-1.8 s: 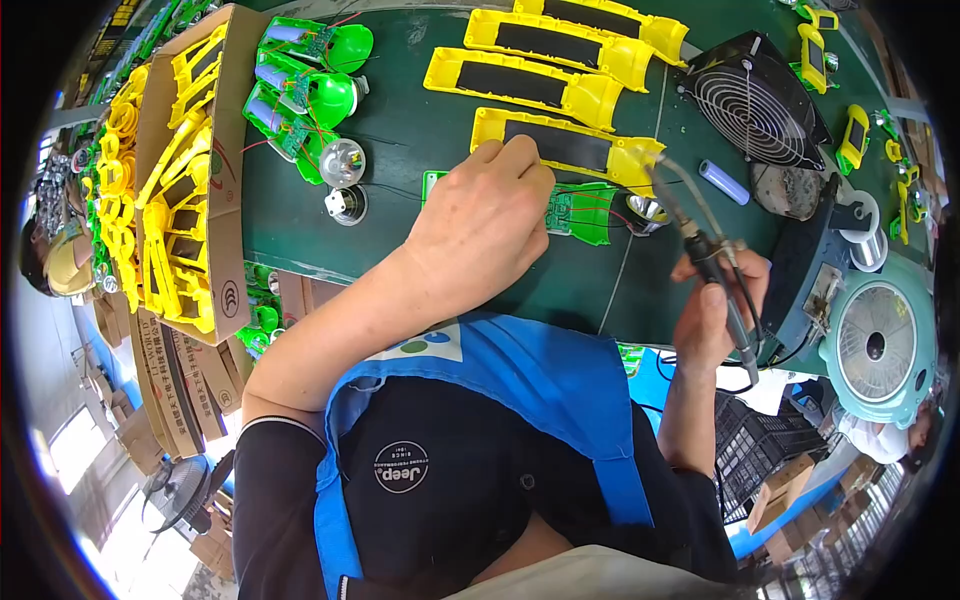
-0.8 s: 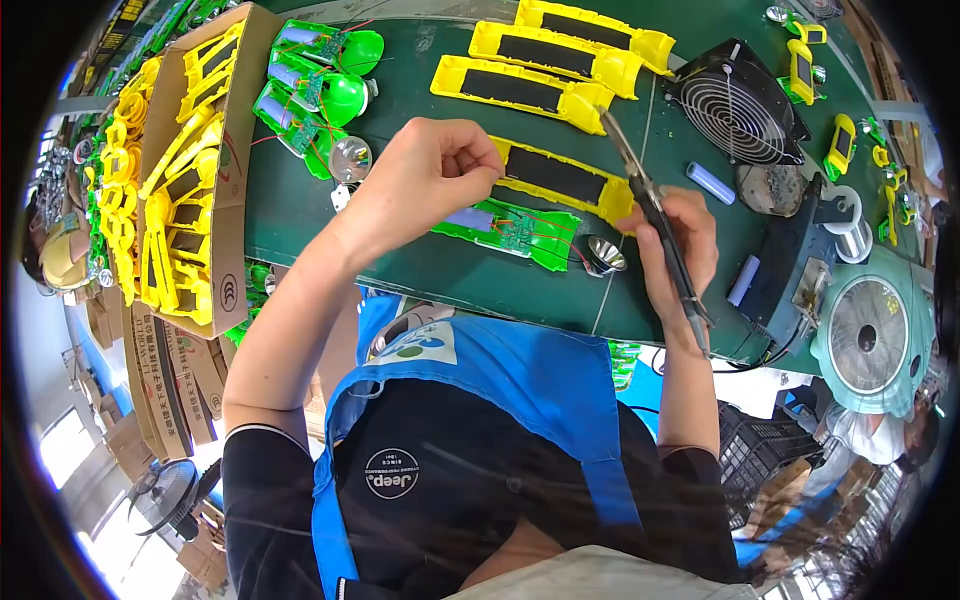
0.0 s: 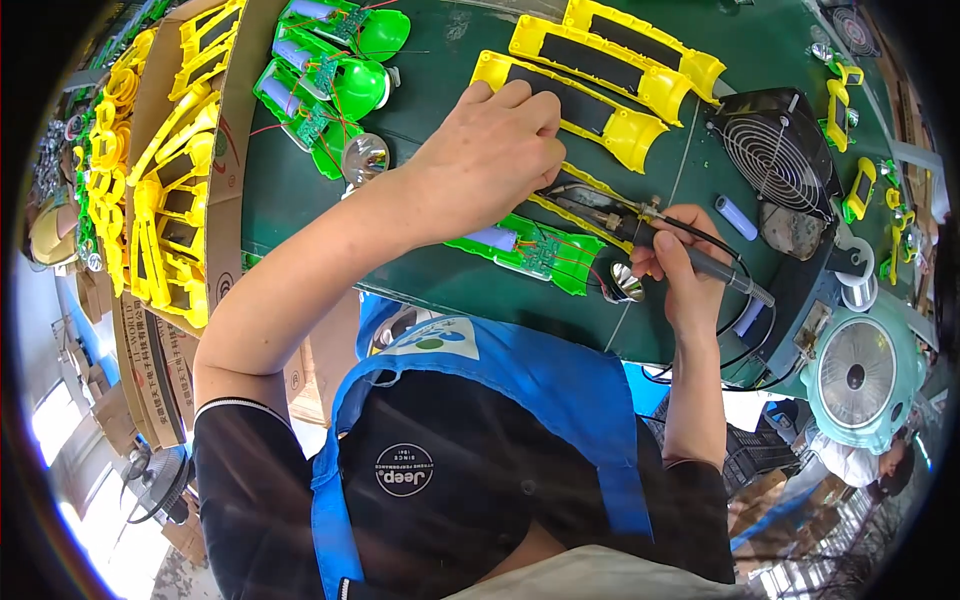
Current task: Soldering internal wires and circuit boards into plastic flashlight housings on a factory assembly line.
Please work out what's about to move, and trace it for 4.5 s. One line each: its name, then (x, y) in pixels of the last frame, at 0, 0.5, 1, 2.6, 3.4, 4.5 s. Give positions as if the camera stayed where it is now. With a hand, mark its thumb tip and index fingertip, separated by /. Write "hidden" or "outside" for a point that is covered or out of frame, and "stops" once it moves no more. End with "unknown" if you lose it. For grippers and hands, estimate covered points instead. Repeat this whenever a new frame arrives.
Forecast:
soldering iron: (657, 243) (658, 244) (696, 260) (702, 260) (720, 285) (669, 265)
left hand: (539, 174)/(532, 172) (538, 175)/(534, 175) (537, 174)/(534, 172) (565, 224)/(576, 221) (559, 227)/(570, 222) (569, 221)/(573, 217)
right hand: (658, 227)/(656, 220) (659, 232)/(659, 223) (713, 269)/(708, 249) (706, 253)/(700, 243) (732, 287)/(725, 269) (658, 281)/(681, 255)

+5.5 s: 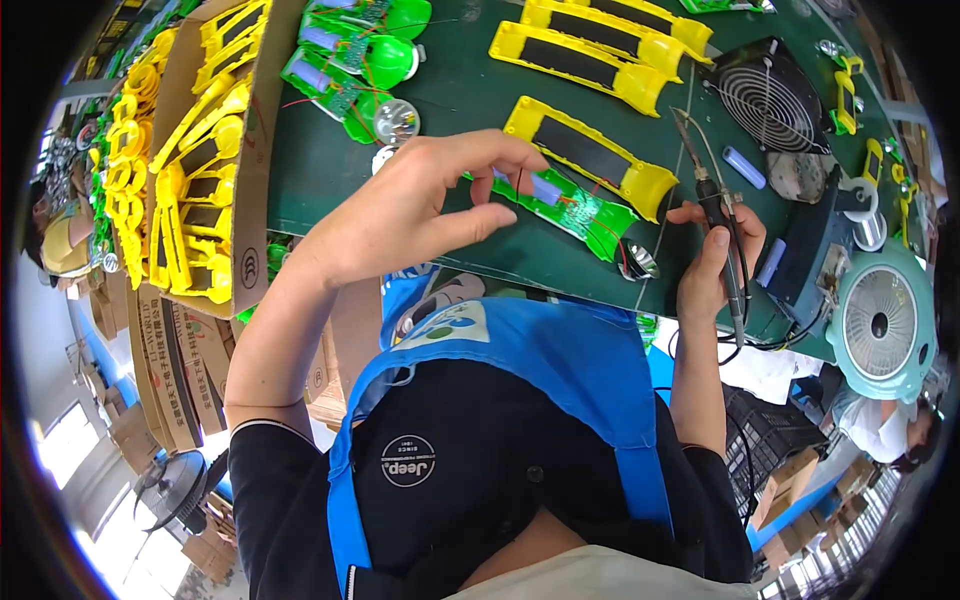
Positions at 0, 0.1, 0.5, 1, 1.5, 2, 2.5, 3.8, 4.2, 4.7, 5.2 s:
soldering iron: (715, 214) (719, 217) (701, 235) (678, 247) (685, 254) (742, 203) (667, 92) (682, 180) (656, 150) (741, 249) (701, 238)
yellow housing with solar panel: (585, 153) (585, 153) (585, 153) (585, 153) (585, 153) (606, 162) (558, 184) outside stops
green housing with battery and circuit board: (558, 201) (558, 201) (579, 213) (581, 219) (578, 223) (568, 201) (555, 224) (734, 8) stops
yellow housing with solar panel: (574, 63) (574, 63) (574, 63) (574, 63) (574, 63) (574, 63) (574, 68) (599, 130) (597, 108) stops
green housing with battery and circuit board: hidden hidden hidden hidden hidden hidden outside outside (501, 136) (591, 162) (596, 163)
left hand: (503, 209)/(524, 188) (522, 213)/(537, 198) (547, 217)/(558, 210) (544, 213)/(553, 206) (544, 216)/(552, 211) (565, 166)/(585, 144) (495, 220)/(531, 173) outside (519, 166)/(496, 77) (553, 178)/(587, 162) (585, 166)/(590, 157)
right hand: (718, 227)/(727, 205) (734, 237)/(735, 212) (722, 232)/(711, 218) (686, 240)/(681, 227) (695, 246)/(688, 233) (750, 217)/(748, 194) (641, 107)/(673, 86) (663, 187)/(691, 168) (651, 156)/(673, 137) (745, 272)/(751, 240) (713, 235)/(707, 221)

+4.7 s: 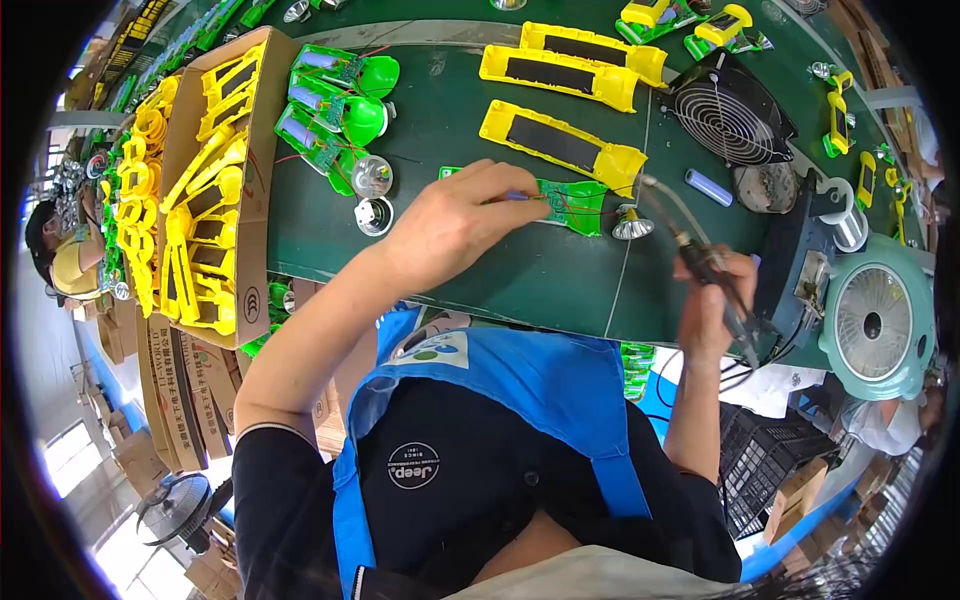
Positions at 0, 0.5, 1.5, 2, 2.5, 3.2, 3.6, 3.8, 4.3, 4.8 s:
soldering iron: (702, 267) (664, 261) (651, 265) (663, 264) (728, 221) (637, 167) (677, 205) (655, 208) stops
yellow housing with solar panel: (558, 144) (558, 144) (558, 144) (558, 144) (558, 144) (559, 148) (581, 185) (576, 193) stops
green housing with battery and circuit board: (537, 201) (544, 202) (552, 201) (553, 203) (553, 202) (504, 226) stops
left hand: (513, 217)/(541, 200) (543, 204)/(545, 195) (532, 208)/(535, 202) (531, 207)/(534, 202) (532, 209)/(534, 201) (575, 183)/(572, 176) (518, 160)/(518, 158) (528, 175)/(526, 174) (527, 178)/(526, 174) (523, 182)/(522, 178)
right hand: (705, 289)/(714, 257) (674, 257)/(670, 244) (650, 260)/(657, 254) (671, 259)/(671, 250) (741, 241)/(743, 213) (623, 172)/(638, 150) (679, 204)/(680, 190) (662, 195)/(654, 192) (661, 194)/(654, 194) (652, 197)/(647, 193)

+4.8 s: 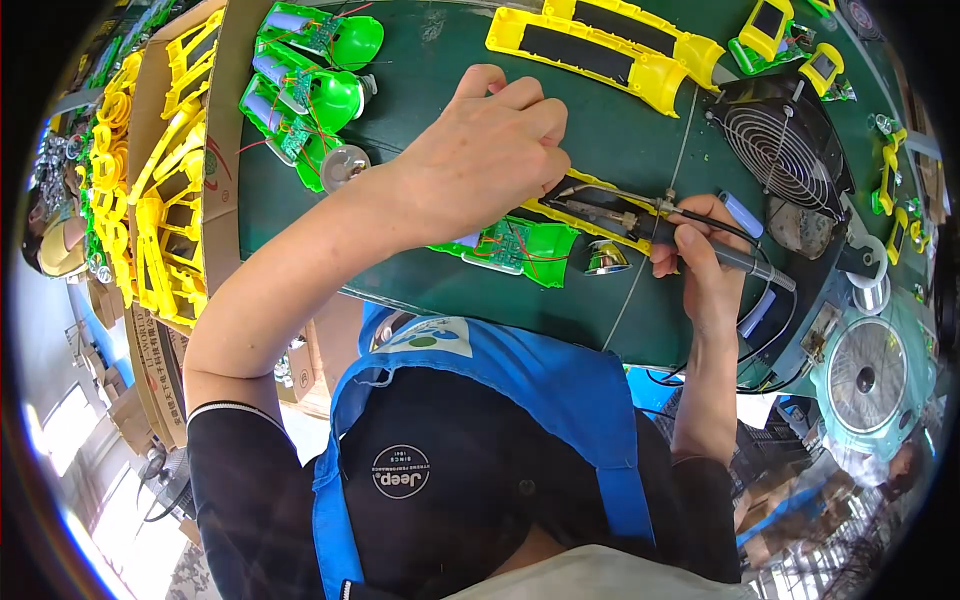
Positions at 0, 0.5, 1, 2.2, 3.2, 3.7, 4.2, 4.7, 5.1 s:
soldering iron: (678, 238) (673, 241) (689, 243) (701, 239) (705, 234) (656, 226) (704, 276) (689, 281) (702, 293)
yellow housing with solar panel: (590, 206) (590, 206) (590, 206) (598, 209) (605, 221) (569, 219) (552, 209) stops
left hand: (529, 182)/(529, 179) (534, 181)/(530, 179) (532, 176)/(531, 175) (533, 174)/(532, 173) (547, 249)/(547, 238) (574, 234)/(581, 231) (541, 231)/(561, 225) (547, 222)/(553, 222) (548, 222)/(555, 220)
right hand: (678, 224)/(672, 214) (666, 228)/(665, 218) (706, 241)/(695, 225) (725, 260)/(717, 232) (707, 249)/(721, 225) (674, 243)/(669, 213) (725, 269)/(709, 256) (684, 271)/(683, 259) (714, 291)/(707, 273)

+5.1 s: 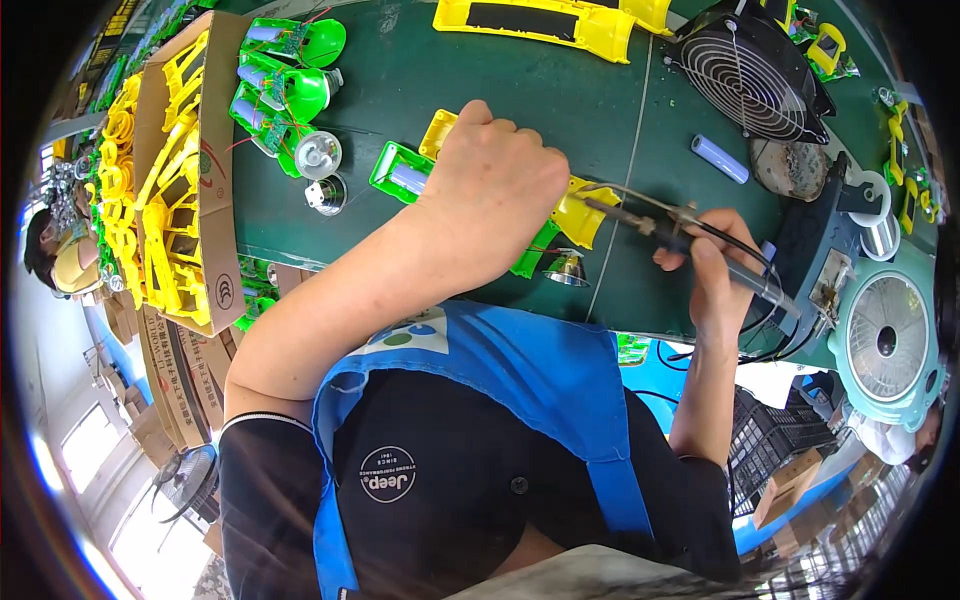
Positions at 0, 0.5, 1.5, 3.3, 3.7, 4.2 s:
soldering iron: (687, 244) (622, 224) (668, 204) (637, 246) (672, 241) (654, 115)
yellow housing with solar panel: (519, 171) (523, 175) (511, 164) (511, 164) (515, 163) (494, 176)
green housing with battery and circuit board: (465, 207) (465, 207) (465, 207) (493, 232) (496, 228) (475, 225)
left hand: (513, 186)/(520, 183) (520, 188)/(522, 183) (361, 214)/(361, 198) (460, 221)/(458, 221) (464, 217)/(465, 217) (432, 208)/(457, 166)
right hand: (698, 240)/(690, 224) (609, 240)/(635, 210) (679, 225)/(686, 199) (645, 241)/(640, 223) (705, 245)/(690, 214) (627, 115)/(658, 84)

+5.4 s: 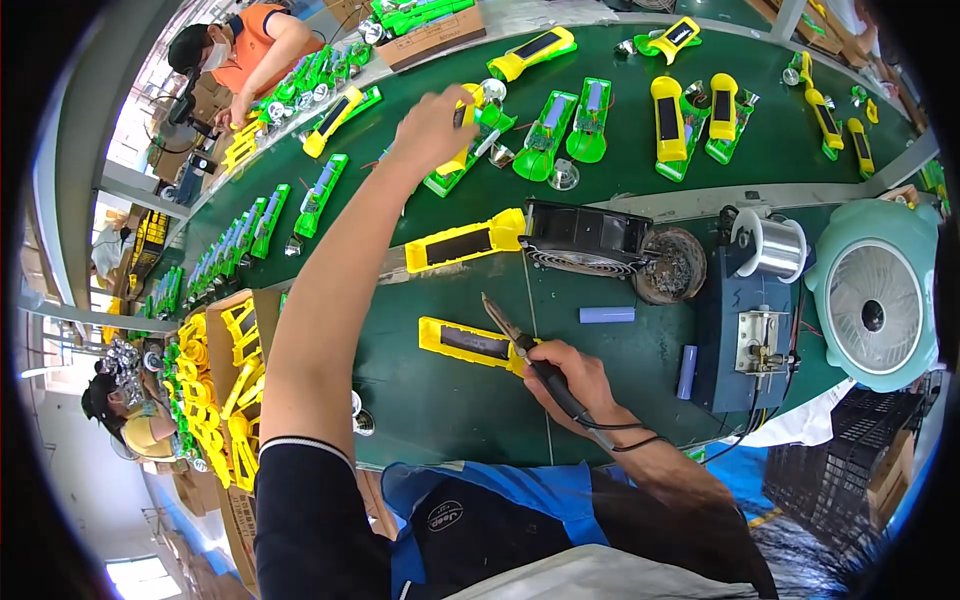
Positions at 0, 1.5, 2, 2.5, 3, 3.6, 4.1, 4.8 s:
soldering iron: (547, 375) (548, 364) (574, 340) (574, 345) (547, 395) (550, 396) stops
yellow housing with solar panel: (462, 123) (458, 118) (467, 434) (472, 393) (472, 399) (470, 376) (470, 374) (479, 370)
green housing with battery and circuit board: (468, 151) (471, 131) (473, 457) (450, 453) (450, 453) (450, 453) (463, 445) (462, 443)
yellow housing with solar panel: (474, 343) (472, 342) (483, 357) (495, 349) (509, 343) stops
left hand: (477, 139)/(466, 102) (451, 159)/(439, 113) (441, 452)/(442, 424) (433, 380)/(435, 366) (435, 404)/(436, 401) (445, 436)/(441, 427) (460, 440)/(453, 436) (440, 402)/(429, 382)
right hand: (529, 376)/(540, 351) (536, 370)/(544, 348) (556, 341)/(566, 318) (557, 342)/(562, 319) (536, 417)/(546, 387) (531, 406)/(544, 378) (533, 403)/(544, 377) (538, 405)/(553, 376)

